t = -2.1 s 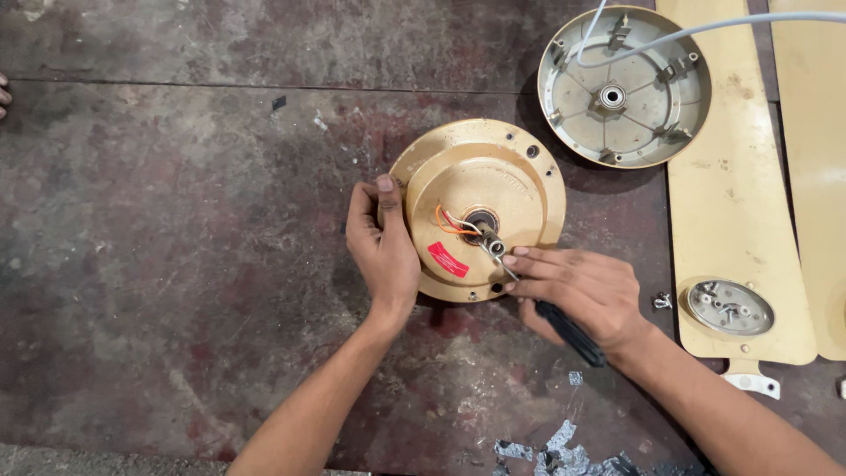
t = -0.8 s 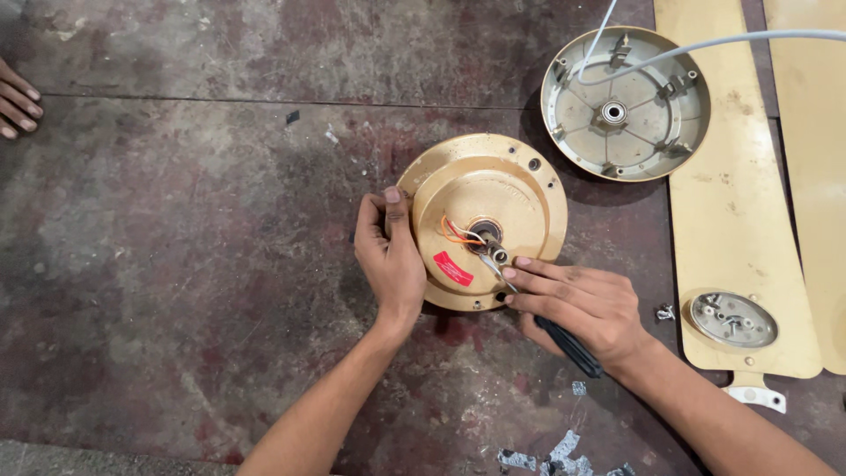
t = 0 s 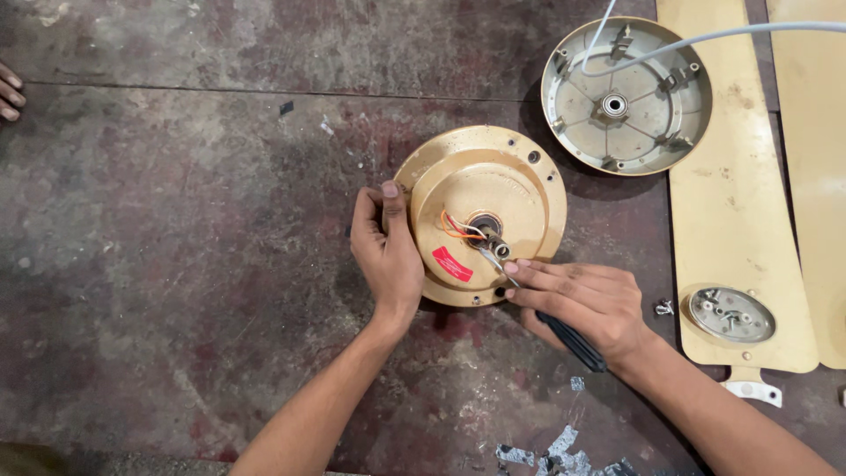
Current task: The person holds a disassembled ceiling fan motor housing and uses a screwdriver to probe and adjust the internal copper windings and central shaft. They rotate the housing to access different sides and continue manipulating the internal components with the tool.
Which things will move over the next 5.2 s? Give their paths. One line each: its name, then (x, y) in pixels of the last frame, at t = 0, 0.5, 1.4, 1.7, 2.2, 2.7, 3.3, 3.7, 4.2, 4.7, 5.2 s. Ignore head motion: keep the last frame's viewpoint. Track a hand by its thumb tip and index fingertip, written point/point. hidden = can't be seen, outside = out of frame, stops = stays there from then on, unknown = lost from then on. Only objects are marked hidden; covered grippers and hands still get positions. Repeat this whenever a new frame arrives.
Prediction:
gold ceiling fan motor housing with copper windings: (478, 216) (478, 217) (479, 217) (477, 220) (492, 241) (508, 252) (466, 302) (451, 309) (443, 311) (444, 309) (450, 312)
black-handled screwdriver: (545, 316) (547, 313) (549, 315) (566, 316) (607, 273) (629, 281) (572, 382) (521, 393) (597, 348) (584, 314) (573, 346)
left hand: (389, 186)/(401, 214) (390, 188)/(403, 211) (390, 187)/(402, 214) (387, 189)/(401, 214) (408, 245)/(411, 236) (413, 265)/(412, 245) (370, 200)/(418, 208) (388, 213)/(434, 194) (395, 225)/(437, 203) (402, 229)/(448, 215) (420, 234)/(458, 220)
right hand: (524, 295)/(518, 288) (528, 295)/(520, 289) (528, 292)/(522, 290) (548, 283)/(541, 288) (583, 231)/(575, 214) (601, 254)/(602, 229) (521, 386)/(519, 354) (479, 411)/(462, 396) (583, 331)/(560, 340) (551, 288)/(570, 321) (534, 328)/(562, 352)

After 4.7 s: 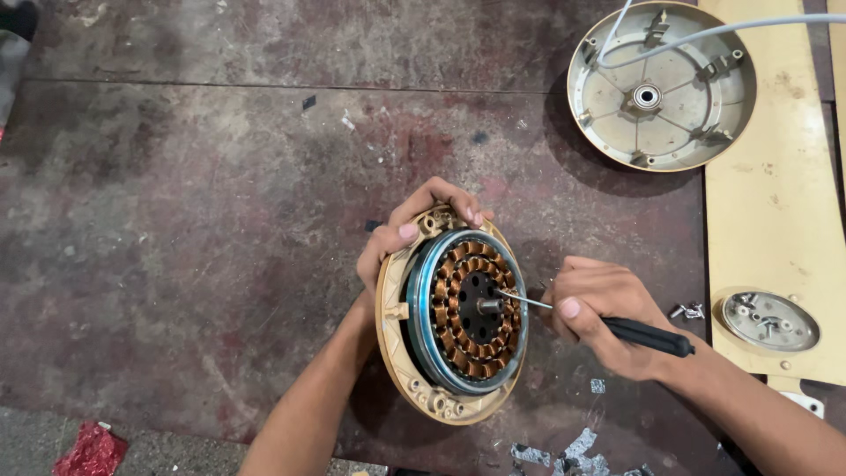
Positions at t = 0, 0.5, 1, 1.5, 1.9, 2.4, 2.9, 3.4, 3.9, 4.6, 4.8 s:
gold ceiling fan motor housing with copper windings: (452, 313) (457, 318) (464, 327) (466, 330) (456, 327) (458, 331) (480, 333) (479, 329) (480, 329) (500, 330) (497, 335)
black-handled screwdriver: (601, 324) (587, 357) (600, 328) (603, 325) (585, 339) (588, 340) (632, 316) (622, 340) (598, 328) (637, 308) (636, 316)
left hand: (409, 231)/(460, 215) (426, 238)/(470, 221) (430, 243)/(479, 219) (447, 246)/(481, 214) (432, 247)/(478, 218) (432, 256)/(485, 235) (463, 254)/(501, 230) (452, 238)/(501, 221) (459, 249)/(503, 226) (473, 236)/(499, 218) (478, 251)/(505, 221)
right hand: (567, 295)/(587, 329) (546, 337)/(576, 361) (554, 307)/(577, 350) (563, 304)/(580, 349) (546, 318)/(543, 355) (531, 321)/(556, 364) (572, 292)/(593, 352) (562, 319)/(601, 360) (541, 319)/(580, 353) (587, 293)/(607, 330) (586, 307)/(618, 352)

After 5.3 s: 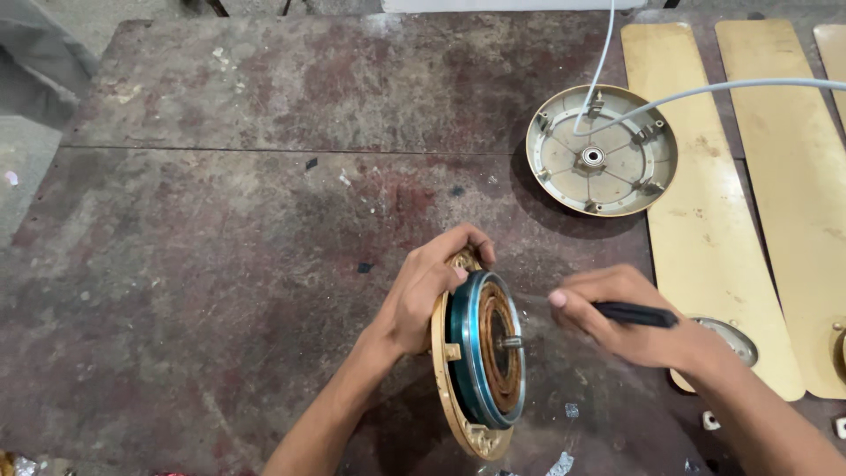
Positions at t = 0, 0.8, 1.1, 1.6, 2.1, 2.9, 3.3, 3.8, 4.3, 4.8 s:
gold ceiling fan motor housing with copper windings: (478, 353) (452, 348) (462, 347) (528, 312) (500, 282) (463, 268) stops
black-handled screwdriver: (600, 308) (536, 289) (546, 287) (640, 270) (597, 229) (559, 237) (550, 247) (534, 250) (563, 281) (567, 302)
left hand: (456, 276)/(477, 260) (431, 273)/(458, 247) (447, 277)/(460, 258) (432, 288)/(479, 281) (431, 292)/(453, 265) (426, 282)/(427, 248) (427, 281)/(429, 247) (422, 285)/(433, 255) (413, 277)/(426, 257) (415, 274)/(418, 282)
right hand: (553, 312)/(581, 344) (511, 284)/(500, 267) (525, 275)/(514, 286) (611, 241)/(585, 252) (575, 211)/(556, 221) (530, 227)/(524, 232) (507, 276)/(519, 231) (488, 299)/(546, 193) (541, 273)/(557, 248) (537, 274)/(532, 302)

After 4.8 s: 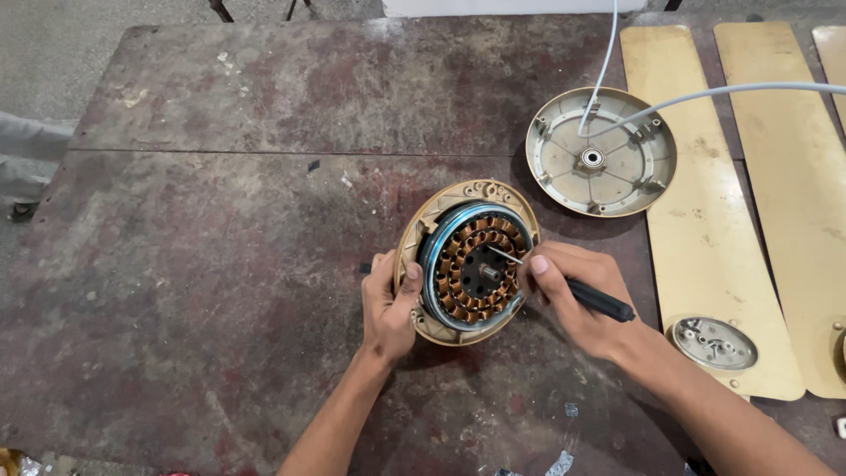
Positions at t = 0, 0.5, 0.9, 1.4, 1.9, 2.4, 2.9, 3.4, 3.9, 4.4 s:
gold ceiling fan motor housing with copper windings: (467, 263) (467, 264) (466, 261) (466, 261) (474, 269) (491, 286) (485, 281) (469, 273) (462, 272) (462, 273)
black-handled screwdriver: (568, 286) (553, 280) (535, 300) (553, 277) (541, 292) (551, 303) (553, 300) (551, 302) (554, 291) (576, 234)
left hand: (420, 261)/(423, 273) (418, 265)/(420, 272) (412, 261)/(422, 238) (410, 256)/(424, 230) (407, 252)/(433, 239) (419, 268)/(446, 247) (413, 265)/(438, 243) (403, 265)/(413, 234) (404, 263)/(405, 235) (368, 257)/(396, 246)
right hand: (538, 257)/(535, 288) (519, 252)/(526, 280) (501, 276)/(509, 305) (520, 257)/(528, 290) (508, 266)/(516, 294) (508, 278)/(528, 291) (514, 271)/(528, 295) (506, 274)/(525, 304) (514, 266)/(531, 295) (557, 203)/(530, 214)

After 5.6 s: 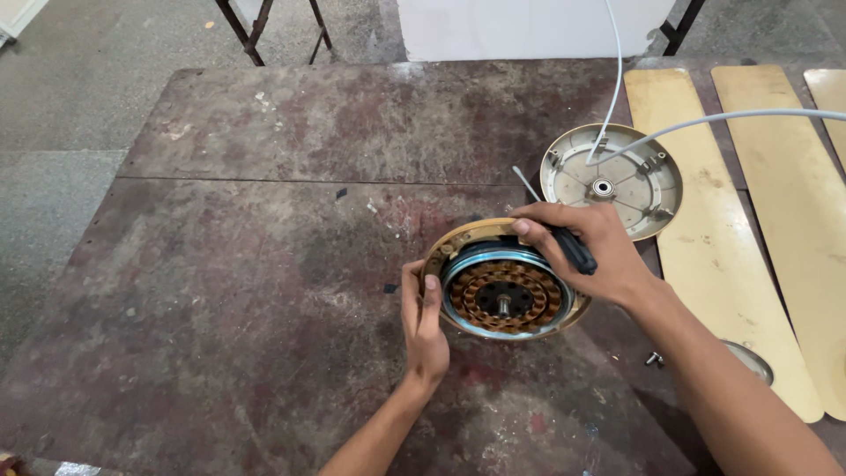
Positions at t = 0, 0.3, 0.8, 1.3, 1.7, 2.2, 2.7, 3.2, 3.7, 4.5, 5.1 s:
gold ceiling fan motor housing with copper windings: (504, 280) (493, 282) (480, 283) (482, 283) (486, 283) (481, 282) stops
black-handled screwdriver: (558, 230) (536, 231) (593, 325) (560, 352) (570, 348) (559, 367) (564, 342) (563, 353) (563, 353) (555, 347) (567, 336)
left hand: (427, 276)/(441, 267) (427, 280)/(436, 267) (412, 284)/(420, 282) (420, 294)/(427, 290) (431, 301)/(433, 287) (423, 298)/(428, 291) (414, 296)/(420, 296) (422, 302)/(428, 289) (422, 304)/(429, 290) (416, 302)/(423, 296) (418, 303)/(426, 296)
right hand: (518, 225)/(514, 215) (495, 239)/(488, 228) (595, 324)/(566, 326) (548, 341)/(549, 349) (554, 326)/(542, 341) (542, 339)/(544, 357) (544, 331)/(545, 347) (542, 334)/(537, 352) (540, 328)/(538, 351) (537, 331)/(542, 348) (549, 329)/(551, 354)

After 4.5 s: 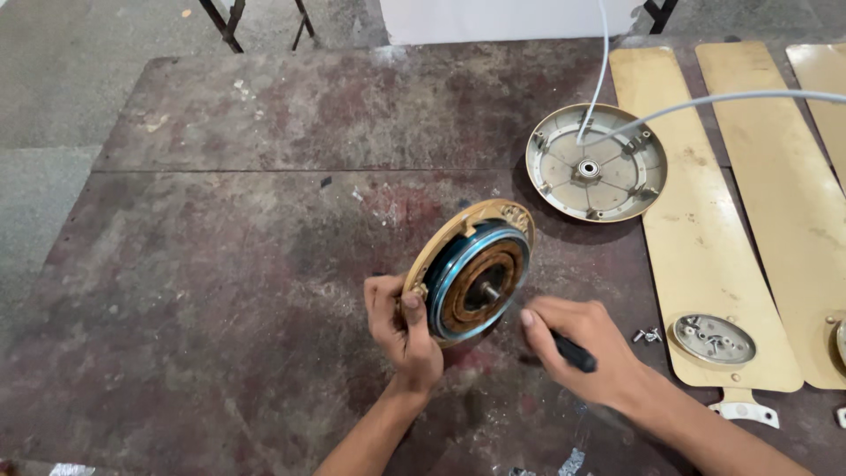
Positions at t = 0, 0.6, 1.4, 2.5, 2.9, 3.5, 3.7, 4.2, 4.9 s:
black-handled screwdriver: (549, 335) (560, 323) (595, 340) (579, 346) (591, 375) (577, 369) (576, 369) (569, 368) (568, 368)
left hand: (410, 293)/(417, 287) (412, 294)/(420, 287) (404, 289)/(416, 287) (406, 299)/(413, 291) (407, 305)/(416, 290) (414, 309)/(416, 283) stops
right hand: (530, 319)/(535, 336) (543, 316)/(545, 342) (590, 318)/(589, 351) (559, 347)/(564, 349) (599, 397)/(577, 387) (575, 381)/(564, 379) (572, 380)/(562, 378) (562, 378)/(554, 376) (560, 375)/(553, 375)

